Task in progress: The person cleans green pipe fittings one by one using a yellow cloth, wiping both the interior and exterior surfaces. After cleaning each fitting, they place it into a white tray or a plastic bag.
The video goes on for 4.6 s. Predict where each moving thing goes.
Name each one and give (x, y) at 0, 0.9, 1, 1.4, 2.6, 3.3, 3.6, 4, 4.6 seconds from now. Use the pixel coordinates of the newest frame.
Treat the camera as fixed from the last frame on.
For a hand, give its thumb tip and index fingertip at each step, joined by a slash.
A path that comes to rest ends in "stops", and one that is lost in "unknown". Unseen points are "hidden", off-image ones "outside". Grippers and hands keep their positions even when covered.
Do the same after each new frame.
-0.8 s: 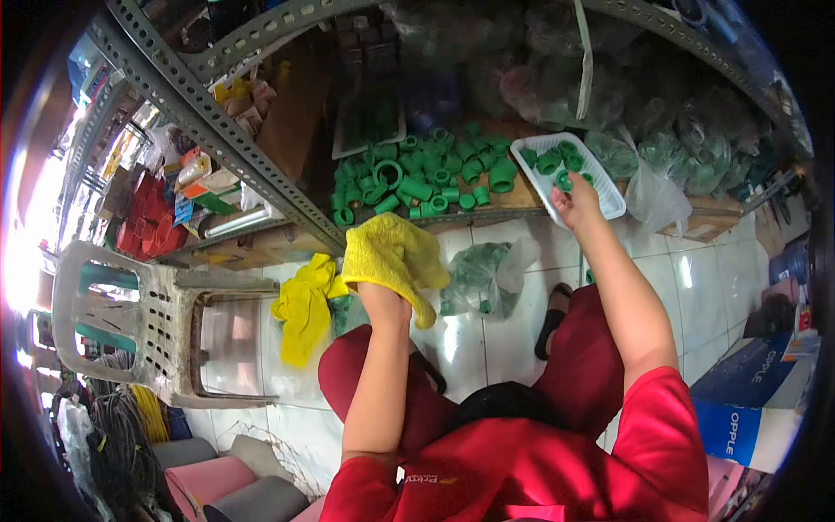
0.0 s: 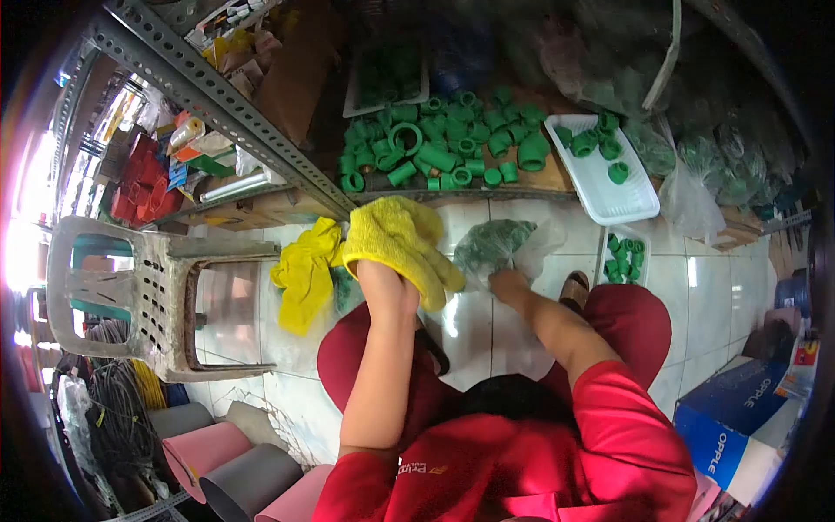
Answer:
yellow cleaning cloth: (399, 243) (414, 235) (415, 235) (402, 237) (470, 261) (458, 265) (445, 275) (437, 262) (452, 262)
green threaded pipe fitting: hidden hidden hidden hidden (449, 234) (462, 227) (464, 243) (472, 239) (499, 241)
small green pipe fitting: hidden hidden hidden hidden (586, 151) (608, 168) stops
left hand: (368, 224)/(383, 211) (378, 222)/(394, 208) (380, 220)/(396, 207) (367, 221)/(385, 207) (425, 221)/(446, 211) (445, 211)/(470, 214) (437, 232)/(455, 217) (475, 252)/(463, 230) (490, 265)/(479, 238)
right hand: (498, 285)/(498, 285) (495, 281)/(497, 279) (496, 278)/(500, 275) (497, 265)/(500, 257) (594, 136)/(598, 126) (546, 179)/(538, 159) (470, 273)/(473, 219) (476, 241)/(474, 236) (501, 217)/(493, 253)

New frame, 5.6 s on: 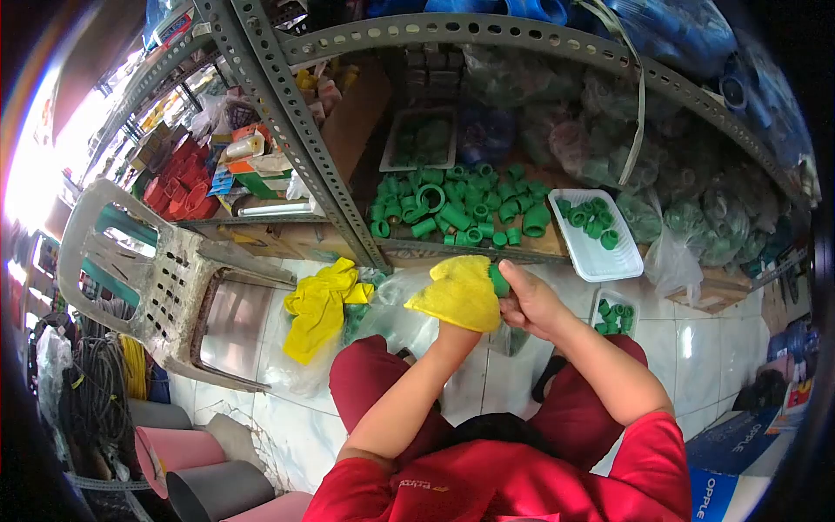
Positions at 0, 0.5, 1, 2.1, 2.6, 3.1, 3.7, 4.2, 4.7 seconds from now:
yellow cleaning cloth: (458, 295) (466, 318) (464, 285) (462, 292) (466, 295) (475, 285) (465, 284) (468, 305) (467, 279)
left hand: (496, 296)/(488, 275) (486, 291)/(477, 269) (499, 293)/(491, 260) (490, 297)/(484, 270) (485, 287)/(479, 259) (488, 290)/(488, 269) (489, 292)/(491, 278) (473, 278)/(482, 274) (481, 290)/(482, 284)
right hand: (504, 265)/(491, 283) (495, 296)/(490, 267) (517, 247)/(498, 277) (494, 291)/(501, 258) (495, 284)/(499, 252) (505, 259)/(510, 254) (492, 296)/(482, 265) (486, 288)/(489, 271) (492, 291)/(495, 276)

